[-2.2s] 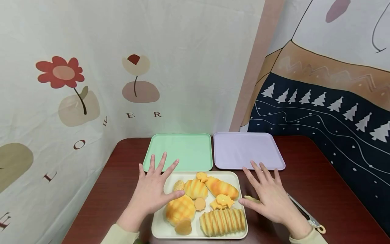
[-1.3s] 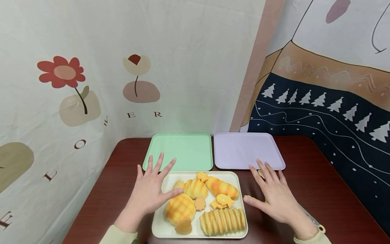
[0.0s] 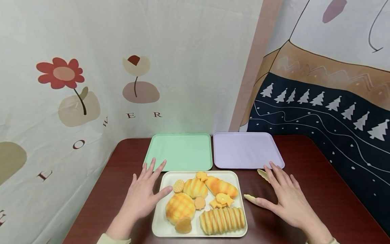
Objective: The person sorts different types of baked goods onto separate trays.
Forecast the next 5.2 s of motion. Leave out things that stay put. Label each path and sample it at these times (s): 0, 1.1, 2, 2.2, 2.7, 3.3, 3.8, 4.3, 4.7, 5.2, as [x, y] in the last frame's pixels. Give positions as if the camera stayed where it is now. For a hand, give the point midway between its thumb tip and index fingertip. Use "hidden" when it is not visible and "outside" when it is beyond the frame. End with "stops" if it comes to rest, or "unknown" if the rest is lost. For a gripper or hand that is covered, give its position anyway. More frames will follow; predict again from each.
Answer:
left hand: [163, 175] [156, 173] [153, 174] [152, 174] [151, 178] [154, 186] [155, 187] stops
right hand: [255, 182] [267, 186] [273, 193] [273, 194] [274, 195] [275, 197] [275, 197] [273, 201] [273, 199] [275, 195]

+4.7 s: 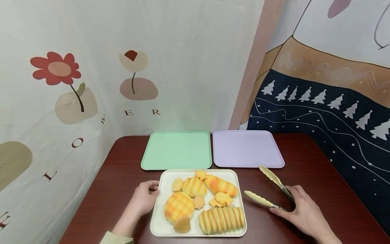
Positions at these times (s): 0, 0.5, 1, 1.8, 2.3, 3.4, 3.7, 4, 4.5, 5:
metal tongs with cream tips: [281, 199] [282, 195] [277, 194] [266, 192] [262, 192] [252, 194] [253, 194] [253, 193] [256, 192] [258, 188]
right hand: [273, 198] [275, 195] [269, 194] [256, 193] [253, 194] [244, 196] [244, 197] [245, 196] [248, 194] [250, 192]

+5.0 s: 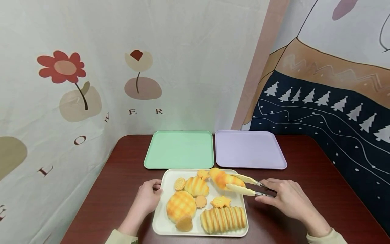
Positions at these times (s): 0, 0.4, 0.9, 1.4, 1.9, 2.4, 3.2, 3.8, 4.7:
metal tongs with cream tips: [260, 189] [259, 185] [260, 180] [258, 175] [254, 169] [251, 164] [243, 159] [236, 157] [229, 157]
long orange croissant: [227, 180] [226, 175] [227, 171] [225, 166] [222, 161] [219, 157] [212, 154] [206, 153] [200, 155]
right hand: [252, 193] [251, 189] [252, 182] [250, 177] [248, 170] [244, 164] [236, 160] [229, 158] [222, 157]

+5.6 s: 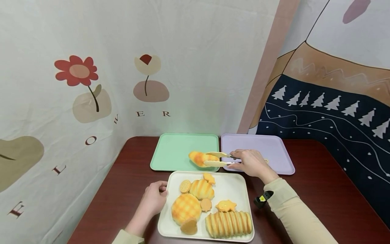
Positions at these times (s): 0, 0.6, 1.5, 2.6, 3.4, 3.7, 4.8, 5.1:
metal tongs with cream tips: [231, 160] [231, 161] [230, 161] [232, 161] [236, 166] [235, 170] [233, 183] [231, 187]
right hand: [224, 161] [223, 163] [222, 163] [225, 162] [229, 168] [228, 171] [225, 184] [223, 188]

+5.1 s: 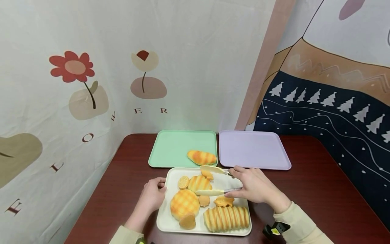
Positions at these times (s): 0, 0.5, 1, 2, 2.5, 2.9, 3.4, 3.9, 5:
metal tongs with cream tips: [229, 183] [225, 185] [227, 185] [228, 183] [229, 179] [230, 174] [231, 164] [232, 159] [228, 149]
small striped yellow croissant: [200, 184] [200, 184] [200, 184] [200, 184] [200, 179] [200, 174] [202, 166] [203, 160] [201, 149]
right hand: [221, 184] [218, 188] [218, 187] [223, 189] [224, 184] [223, 178] [224, 168] [225, 162] [222, 152]

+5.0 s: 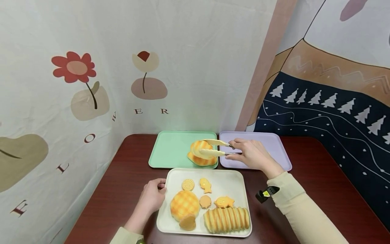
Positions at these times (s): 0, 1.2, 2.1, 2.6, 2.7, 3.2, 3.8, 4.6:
metal tongs with cream tips: [229, 150] [228, 143] [228, 142] [228, 142] [228, 142] [229, 143] [235, 145] [247, 155]
small striped yellow croissant: [202, 150] [207, 141] stops
right hand: [222, 153] [223, 143] [220, 145] [221, 144] [221, 144] [223, 143] [229, 145] [241, 155]

